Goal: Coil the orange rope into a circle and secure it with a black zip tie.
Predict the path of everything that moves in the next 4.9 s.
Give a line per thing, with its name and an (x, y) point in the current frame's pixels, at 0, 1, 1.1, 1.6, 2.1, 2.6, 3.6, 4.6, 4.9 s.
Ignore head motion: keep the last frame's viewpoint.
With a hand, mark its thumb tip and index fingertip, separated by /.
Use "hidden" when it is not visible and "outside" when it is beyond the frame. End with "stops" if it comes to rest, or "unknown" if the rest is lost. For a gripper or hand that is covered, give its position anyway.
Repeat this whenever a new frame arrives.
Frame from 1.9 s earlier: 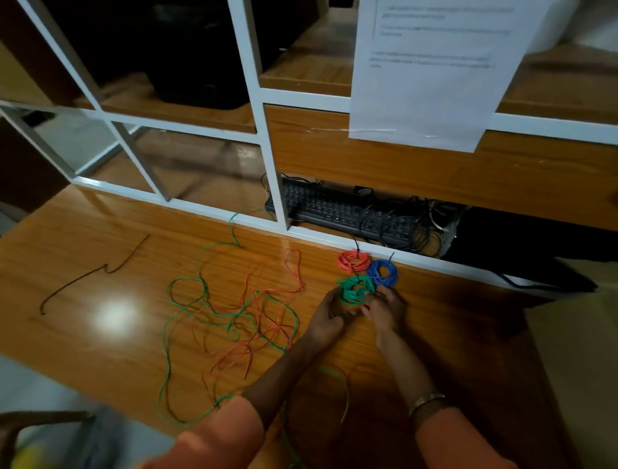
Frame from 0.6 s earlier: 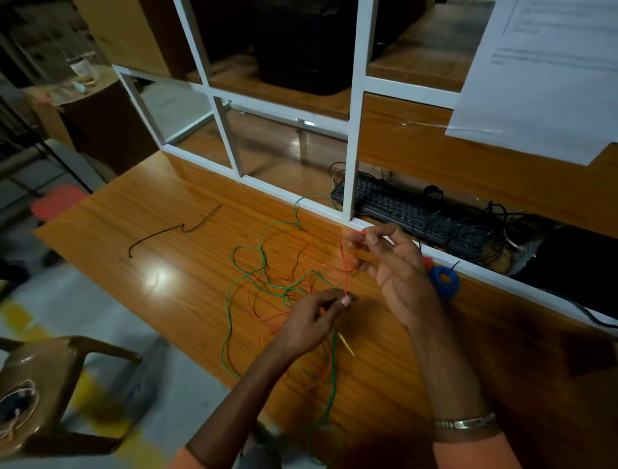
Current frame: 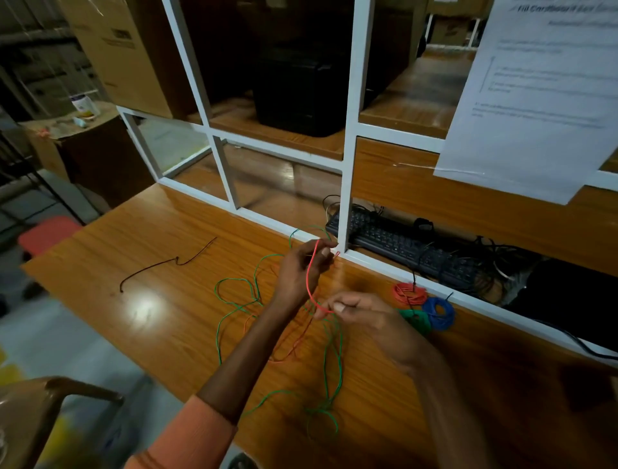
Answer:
orange rope: (309, 283) (310, 158) (320, 155) (352, 183) (303, 207) (321, 226) (304, 234) (329, 237) (367, 200)
left hand: (325, 248)/(332, 245) (285, 172)/(291, 188) (286, 162)/(283, 186) (286, 198)/(281, 214) (282, 180)/(277, 183) (289, 191)/(275, 223) (282, 198)/(272, 218) (294, 202)/(274, 215) (294, 212)/(281, 224)
right hand: (337, 304)/(316, 311) (336, 131)/(316, 131) (362, 123)/(336, 105) (390, 142)/(382, 124) (296, 209)/(273, 213) (328, 174)/(289, 221) (291, 191)/(253, 262) (314, 182)/(278, 259) (405, 163)/(369, 146)

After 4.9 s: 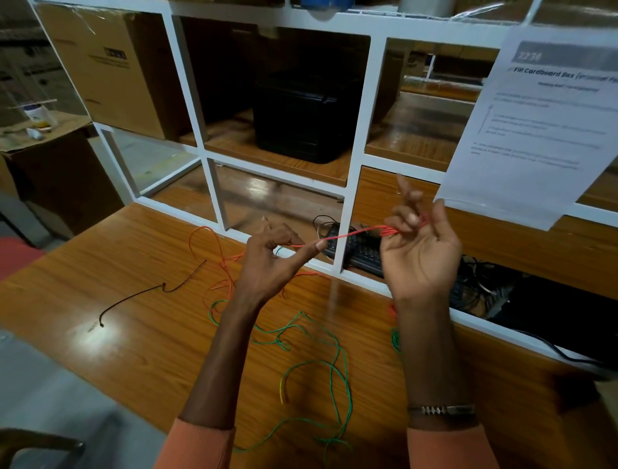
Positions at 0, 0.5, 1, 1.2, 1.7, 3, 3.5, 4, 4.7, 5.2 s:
orange rope: (386, 230) (341, 278) (364, 232) (406, 216) (425, 237) (340, 293) (386, 237) (417, 243) (379, 252) (387, 250)
left hand: (322, 243)/(308, 256) (330, 253)/(310, 254) (286, 222)/(290, 260) (285, 225)/(284, 260) (312, 243)/(301, 251) (306, 233)/(286, 238) (309, 235)/(291, 256) (267, 205)/(277, 242) (308, 234)/(304, 265) (330, 237)/(320, 278)
right hand: (431, 199)/(394, 182) (332, 234)/(314, 287) (393, 200)/(385, 231) (452, 184)/(455, 196) (387, 213)/(412, 221) (324, 244)/(311, 300) (455, 206)/(401, 209) (431, 198)/(420, 199) (412, 217)/(361, 256) (395, 210)/(379, 209)

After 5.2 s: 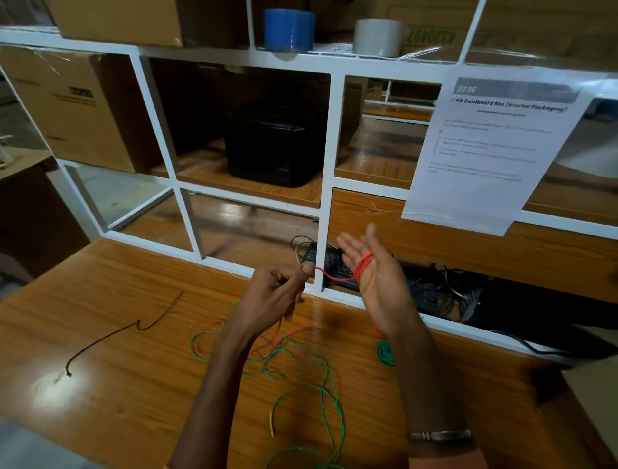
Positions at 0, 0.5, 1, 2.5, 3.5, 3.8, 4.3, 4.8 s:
orange rope: (363, 267) (318, 311) (385, 262) (382, 264) (385, 258) (376, 262) (327, 312) (363, 253)
left hand: (308, 259)/(302, 300) (301, 259)/(298, 277) (321, 271)/(318, 297) (335, 271)/(332, 272) (309, 254)/(296, 275) (332, 274)/(305, 280) (316, 271)/(286, 279) (325, 264)/(324, 272)
right hand: (367, 229)/(352, 228) (308, 263)/(288, 338) (437, 237)/(385, 219) (393, 225)/(381, 228) (446, 233)/(390, 217) (397, 227)/(384, 226) (327, 259)/(300, 346) (414, 219)/(350, 206)

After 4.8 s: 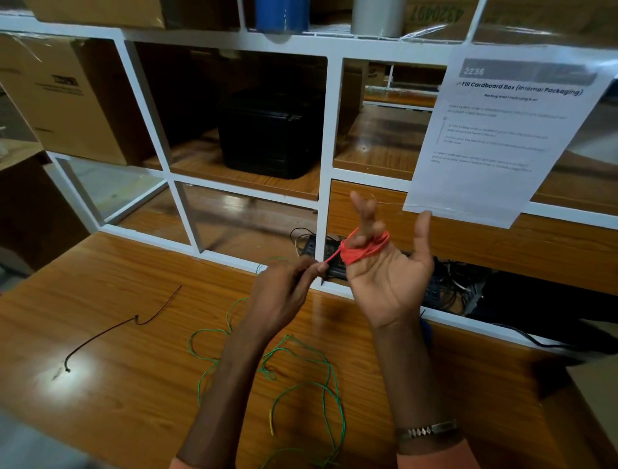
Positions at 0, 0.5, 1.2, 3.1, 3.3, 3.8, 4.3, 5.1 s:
orange rope: (362, 250) (387, 244) (332, 287) (350, 252) (327, 277) (324, 287) (352, 251) (324, 302)
left hand: (322, 261)/(321, 269) (313, 253)/(315, 270) (304, 250)/(310, 259) (312, 264)/(302, 266) (306, 259)/(296, 263) (299, 248)/(285, 284) (333, 275)/(307, 295) (306, 254)/(294, 260)
right hand: (415, 213)/(348, 200) (404, 202)/(395, 202) (352, 234)/(305, 320) (379, 204)/(357, 212) (309, 236)/(291, 262) (316, 269)/(310, 299) (353, 218)/(344, 210) (317, 252)/(299, 332)

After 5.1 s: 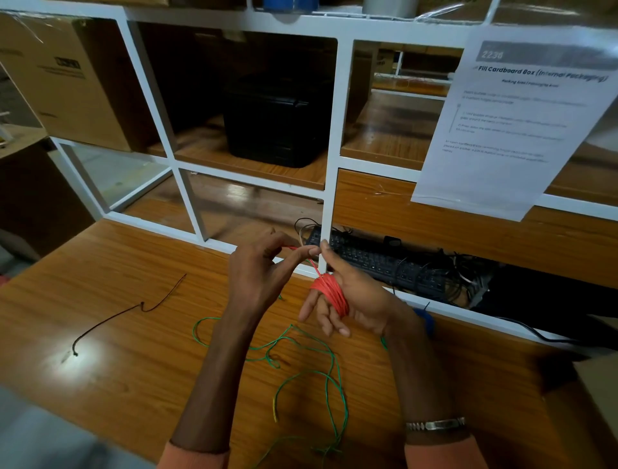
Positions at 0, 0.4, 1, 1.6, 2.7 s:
orange rope: (330, 293) (348, 259) (369, 249) (331, 286) (327, 288)
left hand: (313, 244)/(300, 250) (314, 248)/(325, 247) (349, 272)/(350, 268) (339, 306)/(326, 254) (341, 291)/(340, 274)
right hand: (324, 242)/(305, 322) (368, 220)/(329, 262) (391, 215)/(360, 218) (329, 238)/(302, 298) (311, 247)/(310, 291)

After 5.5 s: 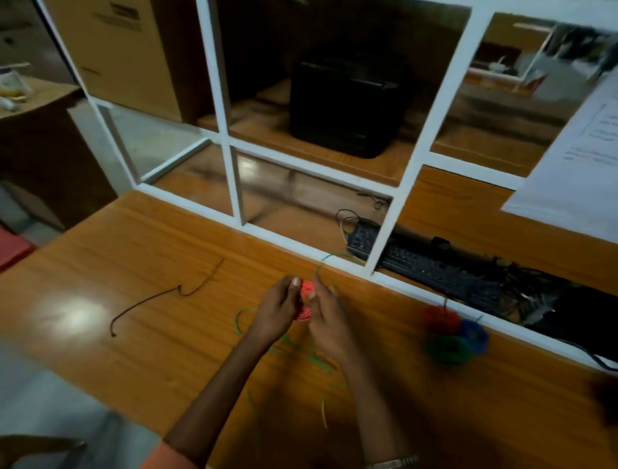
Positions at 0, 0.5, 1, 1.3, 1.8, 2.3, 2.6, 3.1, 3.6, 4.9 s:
orange rope: (304, 300) (219, 309) (168, 310) (154, 311) (168, 307) (255, 285) (300, 267) (348, 278) (347, 284) (344, 308)
black zip tie: (205, 282) (205, 282) (205, 282) (210, 274) (225, 289) (290, 302) (327, 305) (356, 296) (355, 297) (368, 296)
left hand: (299, 278)/(300, 298) (216, 297)/(225, 292) (162, 300)/(168, 294) (145, 300)/(151, 294) (160, 296)/(168, 292) (249, 277)/(254, 269) (294, 255)/(294, 247) (339, 272)/(342, 256) (343, 279)/(342, 259) (343, 296)/(350, 279)

